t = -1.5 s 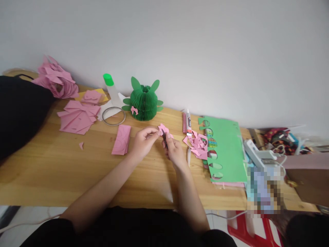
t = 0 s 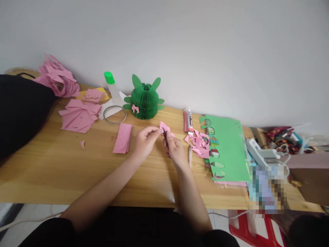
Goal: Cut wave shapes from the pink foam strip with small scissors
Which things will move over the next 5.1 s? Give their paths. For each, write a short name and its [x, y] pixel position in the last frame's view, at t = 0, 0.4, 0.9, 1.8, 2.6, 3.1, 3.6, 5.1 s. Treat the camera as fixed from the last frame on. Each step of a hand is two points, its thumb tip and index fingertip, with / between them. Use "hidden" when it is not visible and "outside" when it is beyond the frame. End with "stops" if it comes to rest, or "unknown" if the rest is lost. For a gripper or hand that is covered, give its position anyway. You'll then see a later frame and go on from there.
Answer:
pink foam wave cutout: [160, 131] [160, 131] [161, 131] [162, 133] [162, 134] [160, 139] [159, 144] [161, 144]
right hand: [169, 131]/[165, 146] [168, 131]/[166, 146] [168, 131]/[167, 147] [168, 132]/[166, 147] [168, 132]/[167, 147] [169, 131]/[167, 148] [169, 131]/[168, 148] [164, 141]/[160, 139]

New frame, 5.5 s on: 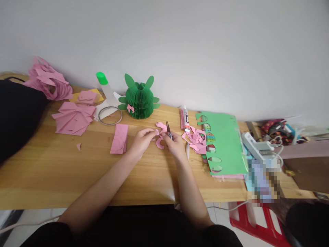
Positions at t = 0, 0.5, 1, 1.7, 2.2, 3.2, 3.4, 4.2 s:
small black scissors: [169, 132] [202, 130] [195, 132] [159, 129] [160, 129] [164, 135] stops
left hand: [160, 131]/[158, 134] [160, 135]/[160, 137] [160, 136]/[159, 130] [160, 136]/[158, 129] [156, 137]/[156, 133] [159, 134]/[157, 130] [159, 134]/[158, 129] [157, 129]/[158, 127]
right hand: [162, 134]/[162, 137] [188, 129]/[188, 131] [188, 130]/[190, 128] [157, 134]/[160, 130] [159, 137]/[160, 133] [158, 140]/[159, 138] [158, 141]/[158, 137] [155, 137]/[158, 144]

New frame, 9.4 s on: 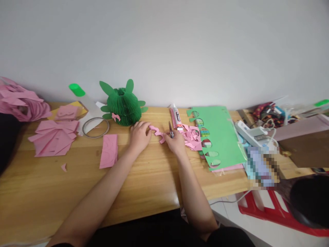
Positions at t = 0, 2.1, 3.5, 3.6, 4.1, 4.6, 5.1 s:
small black scissors: [171, 131] [158, 146] [155, 153] [157, 152] [186, 100] [170, 97] [115, 125]
pink foam strip with drawn waves: [109, 151] hidden [122, 165] [130, 164] [106, 87] [83, 83] hidden
right hand: [163, 134]/[163, 136] [148, 150]/[150, 144] [141, 155]/[142, 158] [138, 157]/[144, 157] [156, 102]/[159, 116] [167, 91]/[151, 110] [110, 121]/[119, 140]

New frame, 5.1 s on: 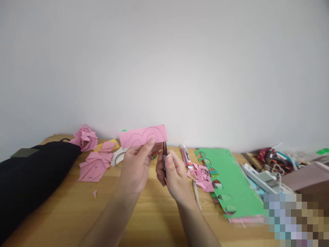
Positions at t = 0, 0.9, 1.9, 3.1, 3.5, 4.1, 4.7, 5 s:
small black scissors: [164, 155] [172, 154] [173, 154] [172, 157] [172, 157] [174, 156] stops
pink foam strip with drawn waves: [143, 136] [148, 142] [147, 143] [145, 147] [144, 147] [146, 146] [149, 146] [149, 146]
left hand: [159, 140]/[160, 144] [161, 144]/[162, 143] [162, 144]/[162, 144] [168, 150]/[166, 155] [167, 151]/[164, 154] unknown
right hand: [168, 153]/[162, 164] [177, 149]/[167, 166] [176, 150]/[169, 168] [174, 156]/[171, 172] [172, 156]/[170, 174] [177, 153]/[173, 172] [179, 154]/[174, 172] [178, 155]/[175, 174]

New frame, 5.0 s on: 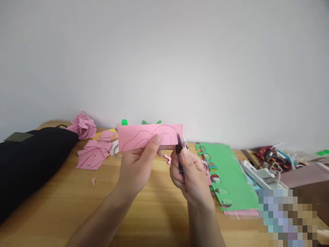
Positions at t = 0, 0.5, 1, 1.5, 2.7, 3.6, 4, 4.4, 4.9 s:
left hand: [159, 135]/[160, 153] [162, 138]/[163, 154] [162, 137]/[163, 155] [162, 138]/[164, 155] [160, 141]/[158, 154] [160, 141]/[156, 154] [159, 142]/[156, 154] [159, 139]/[145, 162] [160, 141]/[135, 162]
right hand: [183, 148]/[177, 167] [183, 145]/[176, 165] [184, 144]/[177, 164] [183, 147]/[178, 166] [184, 148]/[179, 169] [185, 149]/[182, 170] [184, 149]/[181, 170] [184, 151]/[183, 171] [185, 150]/[179, 169]

